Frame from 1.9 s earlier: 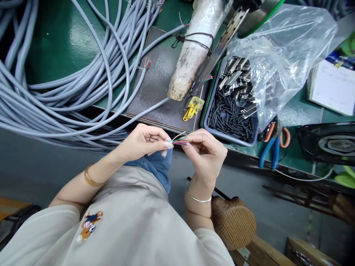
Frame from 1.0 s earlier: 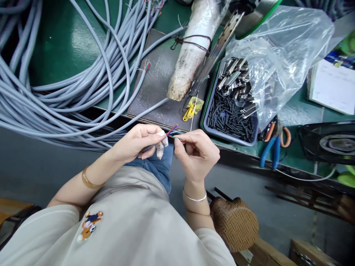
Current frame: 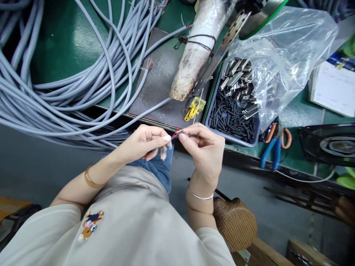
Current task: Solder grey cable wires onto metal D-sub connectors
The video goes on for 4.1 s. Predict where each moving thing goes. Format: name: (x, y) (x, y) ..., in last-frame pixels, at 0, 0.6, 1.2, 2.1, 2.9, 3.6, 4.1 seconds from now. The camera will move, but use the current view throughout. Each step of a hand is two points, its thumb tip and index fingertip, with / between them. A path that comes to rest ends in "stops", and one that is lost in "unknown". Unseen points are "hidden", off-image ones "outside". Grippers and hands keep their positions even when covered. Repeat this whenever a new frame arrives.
thin silver solder wire: (197, 108) (197, 110) (197, 113) (197, 112) (203, 106) (207, 115) (206, 109)
left hand: (179, 140)/(168, 149) (179, 144)/(168, 152) (181, 145)/(177, 134) (174, 135)/(176, 135) (182, 135)/(173, 141) (181, 142)/(175, 148) (176, 133)/(171, 139)
right hand: (178, 134)/(177, 136) (178, 136)/(176, 137) (179, 135)/(179, 137) (179, 132)/(178, 134) (196, 130)/(187, 132) (182, 137)/(180, 148) (203, 134)/(192, 137)

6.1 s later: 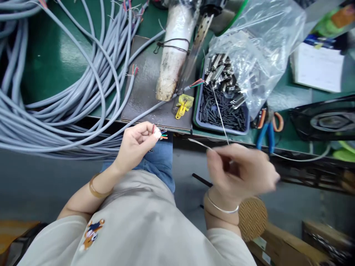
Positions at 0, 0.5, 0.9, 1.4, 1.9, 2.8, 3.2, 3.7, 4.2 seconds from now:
grey cable with coloured wire ends: (154, 134) (147, 120) (129, 92) (164, 136) (163, 128) (164, 119) stops
metal D-sub connector: hidden hidden (236, 96) (244, 104) (190, 123) (180, 115) stops
thin silver solder wire: hidden hidden hidden (260, 82) (196, 98) (190, 98) stops
left hand: (163, 133)/(157, 140) (153, 121)/(151, 124) (136, 90)/(132, 98) (172, 140)/(162, 142) (172, 130)/(164, 130) (173, 120)/(168, 124) stops

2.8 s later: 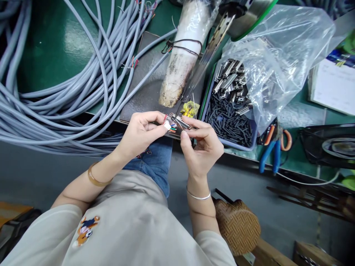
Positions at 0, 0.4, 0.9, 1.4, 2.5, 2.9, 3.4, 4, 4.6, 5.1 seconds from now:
right hand: (182, 133)/(183, 136) (181, 131)/(183, 136) (181, 130)/(181, 134) (179, 130)/(181, 134) (179, 129)/(179, 132) (180, 129)/(180, 133) (178, 129)/(180, 134) (177, 127)/(178, 131) (175, 126)/(178, 131) (175, 131)/(175, 134)

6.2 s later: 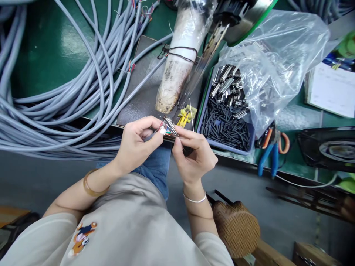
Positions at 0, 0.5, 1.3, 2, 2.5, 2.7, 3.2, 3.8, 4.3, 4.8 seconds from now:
grey cable with coloured wire ends: (159, 130) (161, 128) (159, 129) (159, 131) (159, 132) (158, 135) (162, 143) (163, 152) (162, 156) (157, 148)
metal D-sub connector: (171, 126) (172, 124) (172, 125) (175, 125) (173, 127) (173, 127) (172, 137) (170, 146) (170, 150) (172, 151)
thin silver solder wire: (191, 115) (189, 114) (190, 116) (189, 115) (191, 114) (191, 111) (203, 110) (201, 112) (192, 120) (210, 124)
left hand: (165, 132)/(163, 137) (166, 128)/(163, 135) (167, 129)/(162, 136) (168, 130)/(167, 136) (167, 131)/(164, 137) (166, 134)/(166, 141) (163, 144)/(167, 150) (162, 154)/(166, 160) (161, 158)/(164, 165) (164, 151)/(159, 155)
right hand: (175, 139)/(176, 143) (176, 135)/(177, 139) (173, 137)/(175, 142) (176, 132)/(178, 137) (175, 136)/(178, 142) (175, 137)/(176, 143) (180, 146)/(179, 149) (173, 149)/(171, 156) (174, 155)/(171, 156) (206, 164)/(200, 163)

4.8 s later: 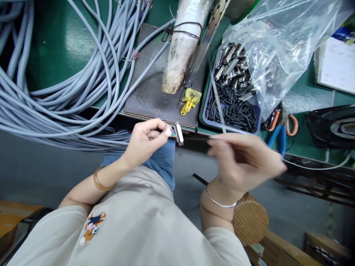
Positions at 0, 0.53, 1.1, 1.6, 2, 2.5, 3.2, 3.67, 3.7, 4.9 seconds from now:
grey cable with coloured wire ends: (165, 132) (164, 124) (165, 117) (167, 110) (168, 108) (168, 107) (168, 110) (168, 108) (168, 108) (168, 112)
metal D-sub connector: (179, 134) (178, 120) (175, 111) (177, 106) (179, 105) (179, 104) (178, 105) stops
thin silver solder wire: (217, 100) (195, 104) (195, 98) (195, 92) stops
left hand: (171, 134)/(166, 138) (172, 125)/(162, 127) (175, 117)/(167, 121) (177, 110)/(168, 113) (178, 106)/(168, 111) (177, 108)/(169, 112) (177, 112)/(170, 114) (180, 108)/(169, 114) (180, 107)/(169, 113) (176, 114)/(168, 116)
right hand: (213, 139)/(208, 139) (181, 133)/(182, 134) (181, 123)/(181, 125) (182, 118)/(182, 122) (181, 117)/(182, 118) (180, 116)/(183, 117) (182, 117)/(183, 121) (181, 117)/(181, 118) (181, 116)/(181, 118) (180, 118)/(180, 121)

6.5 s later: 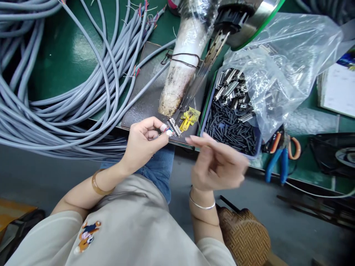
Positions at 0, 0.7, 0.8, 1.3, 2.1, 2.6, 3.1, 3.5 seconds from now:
thin silver solder wire: (197, 119) (195, 115) (195, 115) (194, 113) (197, 112) (195, 111) (197, 111) (193, 113)

